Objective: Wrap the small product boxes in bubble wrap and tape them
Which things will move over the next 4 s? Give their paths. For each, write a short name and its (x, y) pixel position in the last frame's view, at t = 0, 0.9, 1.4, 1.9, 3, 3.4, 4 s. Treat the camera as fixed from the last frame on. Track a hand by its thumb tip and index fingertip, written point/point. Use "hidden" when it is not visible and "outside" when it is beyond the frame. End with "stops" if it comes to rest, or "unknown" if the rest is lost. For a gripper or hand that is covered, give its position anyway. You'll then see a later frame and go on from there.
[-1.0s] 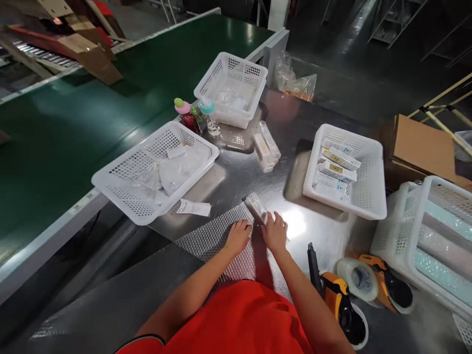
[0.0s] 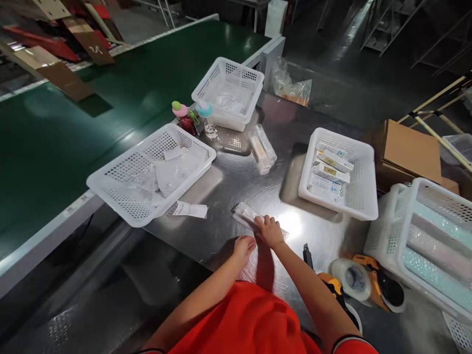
small product box in bubble wrap: (256, 221) (255, 236) (255, 246) (256, 250) (245, 261) (241, 266) (230, 273)
orange tape dispenser: (339, 297) (339, 297) (339, 297) (339, 297) (279, 274) (271, 270) (264, 270)

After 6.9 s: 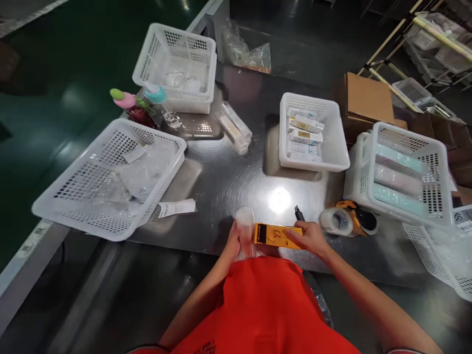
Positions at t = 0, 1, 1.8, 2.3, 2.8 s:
small product box in bubble wrap: (246, 236) hidden (240, 229) (230, 137) (230, 125)
orange tape dispenser: (279, 236) (280, 240) (342, 257) hidden hidden
right hand: (285, 227)/(298, 237) (289, 231)/(302, 240) (347, 271)/(348, 274) unknown

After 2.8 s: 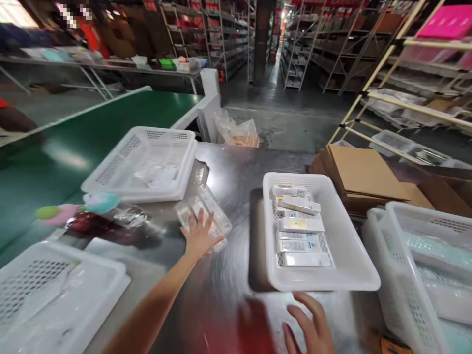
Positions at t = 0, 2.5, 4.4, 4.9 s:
small product box in bubble wrap: (192, 226) (205, 218) stops
small product box in bubble wrap: (205, 219) (219, 211) stops
small product box in bubble wrap: (216, 209) (229, 206) stops

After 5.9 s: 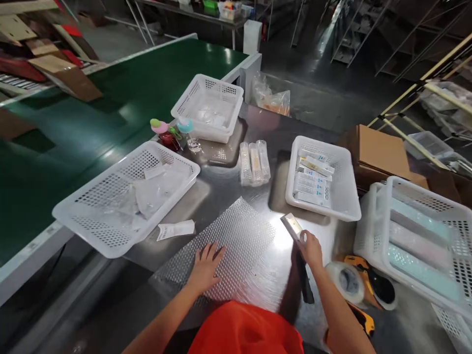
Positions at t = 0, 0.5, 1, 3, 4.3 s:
long bubble wrap sheet: (225, 254) (225, 254) (225, 254) (203, 254) (192, 265)
small white and gold product box: (294, 228) (245, 224) (243, 224) (240, 221) (230, 223)
left hand: (217, 277)/(224, 249) (223, 271)/(230, 239) (224, 271)/(231, 239) unknown
right hand: (301, 240)/(301, 234) (253, 236)/(249, 228) (251, 236)/(249, 228) (245, 240)/(240, 230) (238, 237)/(240, 229)

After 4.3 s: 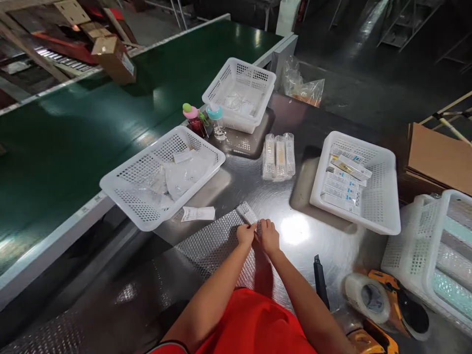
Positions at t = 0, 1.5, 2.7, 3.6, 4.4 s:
long bubble wrap sheet: (214, 252) (212, 254) (216, 253) (236, 249) (236, 249)
black utility knife: (321, 282) (321, 282) (321, 282) (317, 254) (271, 217)
small white and gold product box: (249, 216) (265, 219) (276, 212) (280, 218) (280, 218)
right hand: (256, 232)/(259, 224) (272, 226)/(273, 222) (276, 218)/(275, 212) (311, 261)/(309, 249) (272, 232)/(268, 218)

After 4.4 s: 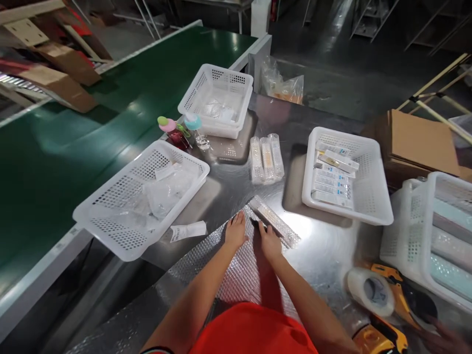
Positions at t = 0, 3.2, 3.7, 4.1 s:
black utility knife: (261, 225) (335, 288) stops
orange tape dispenser: (378, 338) (378, 338) outside outside
small white and gold product box: (274, 221) (272, 227) (272, 240) (271, 239)
left hand: (244, 237)/(245, 215) (272, 227)/(275, 223) (274, 247)/(279, 239) (269, 246)/(275, 242)
right hand: (267, 238)/(261, 223) (267, 238)/(271, 230) (356, 331)/(363, 329) outside

